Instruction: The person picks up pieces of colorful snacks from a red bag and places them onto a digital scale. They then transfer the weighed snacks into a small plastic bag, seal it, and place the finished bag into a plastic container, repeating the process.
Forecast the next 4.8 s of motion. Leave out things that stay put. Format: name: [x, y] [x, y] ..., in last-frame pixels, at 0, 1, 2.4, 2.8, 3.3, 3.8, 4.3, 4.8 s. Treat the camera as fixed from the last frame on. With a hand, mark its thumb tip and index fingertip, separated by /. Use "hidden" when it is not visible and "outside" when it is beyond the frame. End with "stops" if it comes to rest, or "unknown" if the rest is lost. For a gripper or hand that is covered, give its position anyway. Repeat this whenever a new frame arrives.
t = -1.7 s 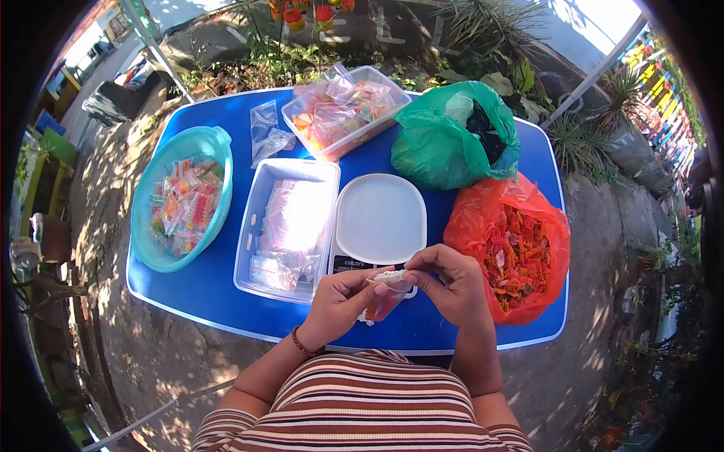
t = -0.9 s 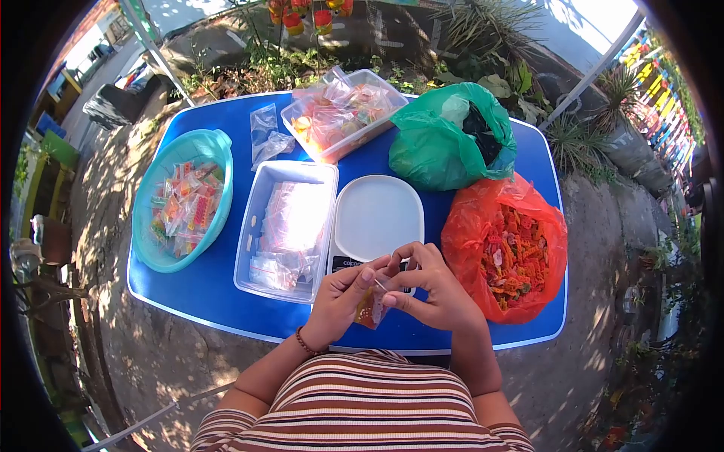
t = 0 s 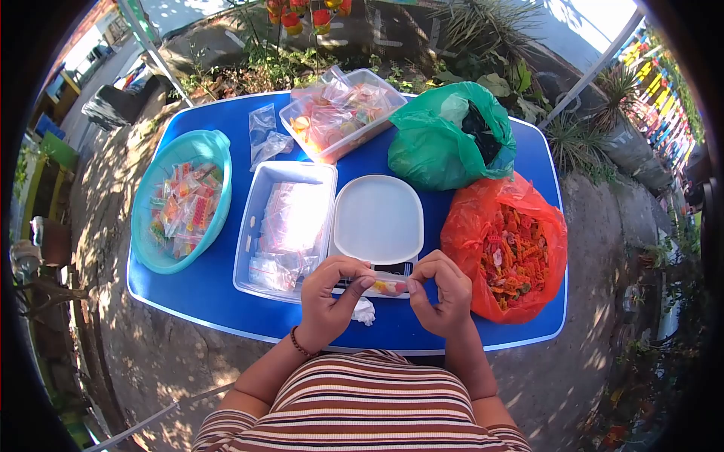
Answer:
small clear zip bag of snacks: [386, 286] [382, 281] [329, 297] [189, 253] hidden hidden hidden hidden
red plastic bag of snacks: [507, 247] [507, 247] [507, 247] [507, 247] [507, 247] [509, 244] [530, 222] [504, 244]
left hand: [369, 280]/[366, 274] [370, 280]/[366, 275] [320, 304]/[316, 288] [201, 279]/[189, 272] [291, 287]/[285, 266] [439, 309]/[455, 295] [429, 304]/[444, 294] [443, 305]/[472, 279]
right hand: [406, 282]/[412, 279] [394, 282]/[398, 278] [355, 292]/[341, 278] [217, 276]/[195, 260] [325, 275]/[314, 258] [483, 289]/[495, 276] [551, 243]/[559, 234] [453, 302]/[455, 295]

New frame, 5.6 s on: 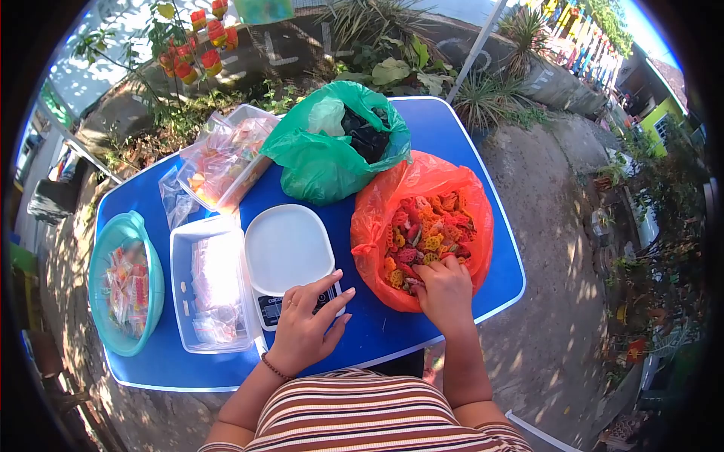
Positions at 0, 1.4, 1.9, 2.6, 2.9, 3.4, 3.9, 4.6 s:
left hand: [343, 319]/[352, 294] [299, 320]/[298, 302] [328, 322]/[332, 306] [320, 326]/[321, 310] [321, 327]/[322, 311] [322, 329]/[325, 313] [322, 330]/[324, 314] [377, 310]/[390, 290]
right hand: [418, 285]/[419, 269] [287, 251]/[289, 234] [423, 232]/[432, 231] [435, 223]/[434, 209] [438, 218]/[442, 213] [426, 211]/[430, 202] [451, 208]/[451, 199] [429, 232]/[439, 231]

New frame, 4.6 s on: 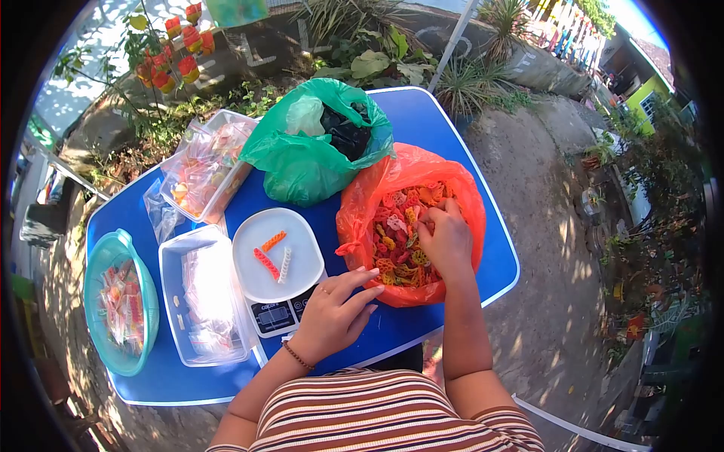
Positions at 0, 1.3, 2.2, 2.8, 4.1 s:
yellow spiral snack stick: hidden hidden [352, 262] [272, 261] [272, 261]
wide orange snack stick: hidden hidden [340, 228] [250, 257] [250, 257]
left hand: [370, 310]/[381, 289] [384, 324]/[395, 293] [330, 323]/[333, 304] [271, 331]/[264, 315] [250, 324]/[241, 306]
right hand: [418, 226]/[428, 224] [451, 222]/[441, 212] [345, 248]/[359, 253] [265, 242]/[266, 215] [319, 291]/[315, 287]

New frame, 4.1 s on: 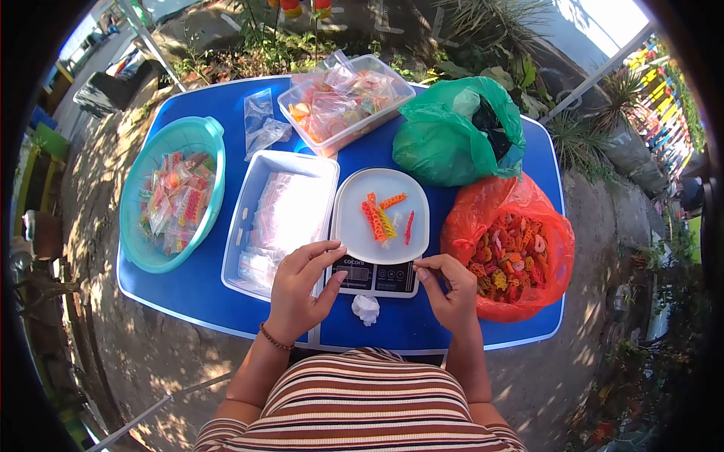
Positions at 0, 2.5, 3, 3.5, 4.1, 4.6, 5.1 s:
orange spiral snack stick: [393, 201] [393, 201] [392, 202] [426, 200] hidden hidden hidden
thin red snack stick: [409, 227] [402, 223] [395, 222] stops
left hand: [340, 274]/[342, 252] [333, 273]/[334, 249] [333, 273]/[334, 250] [335, 273]/[336, 250] [332, 276]/[332, 253] [331, 275]/[332, 253] [282, 235]/[285, 217]
right hand: [423, 269]/[420, 264] [422, 239]/[411, 228] [423, 218]/[411, 204] [442, 213]/[443, 206] [459, 253]/[462, 243] [430, 268]/[430, 259] [421, 275]/[420, 266]

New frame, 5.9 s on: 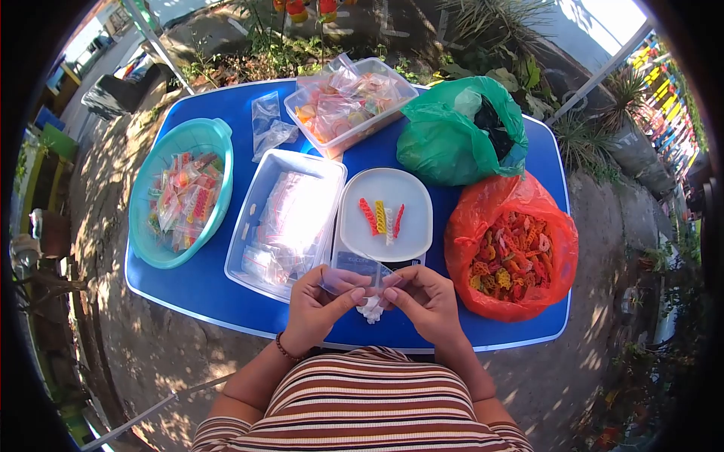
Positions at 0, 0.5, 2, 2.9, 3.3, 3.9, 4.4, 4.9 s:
white spiral snack stick: [389, 226] [389, 226] [389, 226] [397, 287] [397, 302] [367, 282] hidden hidden
thin red snack stick: [398, 220] [398, 220] [398, 220] [398, 220] [398, 220] [399, 220] [389, 278] hidden
small clear zip bag: [360, 282] [367, 298] [334, 290] [364, 292] [373, 310] [364, 288] [377, 291] [368, 287]
crumpled white tissue: [370, 308] [370, 308] [381, 324] stops
left hand: [358, 296]/[350, 282] [348, 291]/[355, 281] [320, 268]/[330, 258] [372, 289]/[368, 272] [381, 301]/[383, 286] [365, 272]/[370, 259] [382, 301]/[382, 277] [370, 284]/[377, 266]
right hand: [388, 296]/[387, 277] [378, 301]/[380, 286] [379, 315]/[383, 309] [421, 284]/[417, 279] [410, 286]/[406, 284] [407, 231]/[413, 224] [408, 270]/[412, 260] [390, 280]/[383, 274]

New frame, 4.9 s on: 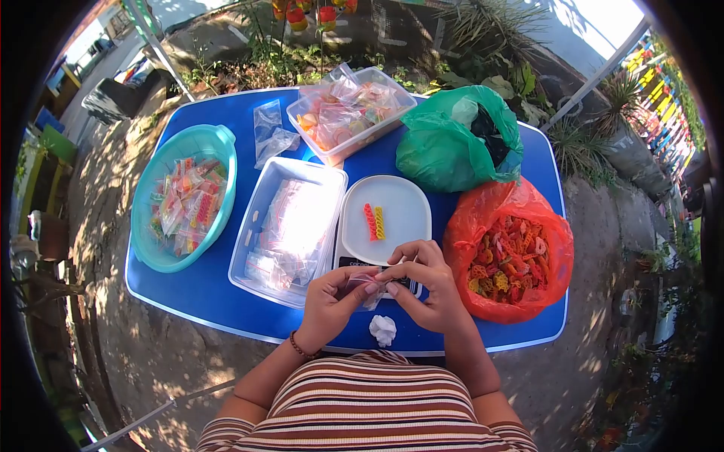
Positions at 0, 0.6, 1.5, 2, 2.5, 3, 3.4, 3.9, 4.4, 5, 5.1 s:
wide red spiral snack stick: [370, 221] [370, 221] [377, 226] [408, 261] [405, 271] [388, 296] [389, 294] hidden hidden hidden hidden
yellow spiral snack stick: [379, 223] [379, 223] [379, 223] [379, 223] [379, 223] [379, 223] [379, 223] [379, 223] [396, 243] [387, 287] [382, 284]
small clear zip bag: [370, 289] [361, 282] [366, 286] [379, 293] [379, 296] [379, 302] [378, 300] [373, 298] [374, 299] [380, 307] [378, 308]
left hand: [372, 287]/[378, 270] [355, 276]/[367, 261] [353, 277]/[368, 266] [368, 284]/[377, 277] [372, 292]/[374, 283] [374, 293]/[376, 285] [375, 290]/[379, 282] [364, 280]/[372, 273] [372, 289]/[372, 285] [381, 294]/[384, 287] [376, 291]/[380, 287]
right hand: [392, 282]/[385, 277] [391, 269]/[391, 249] [387, 241]/[391, 230] [427, 255]/[431, 239] [422, 264]/[431, 255] [396, 287]/[400, 276] [398, 286]/[401, 280] [402, 265]/[404, 257] [409, 252]/[411, 246] [394, 285]/[396, 278] [388, 287]/[391, 282]

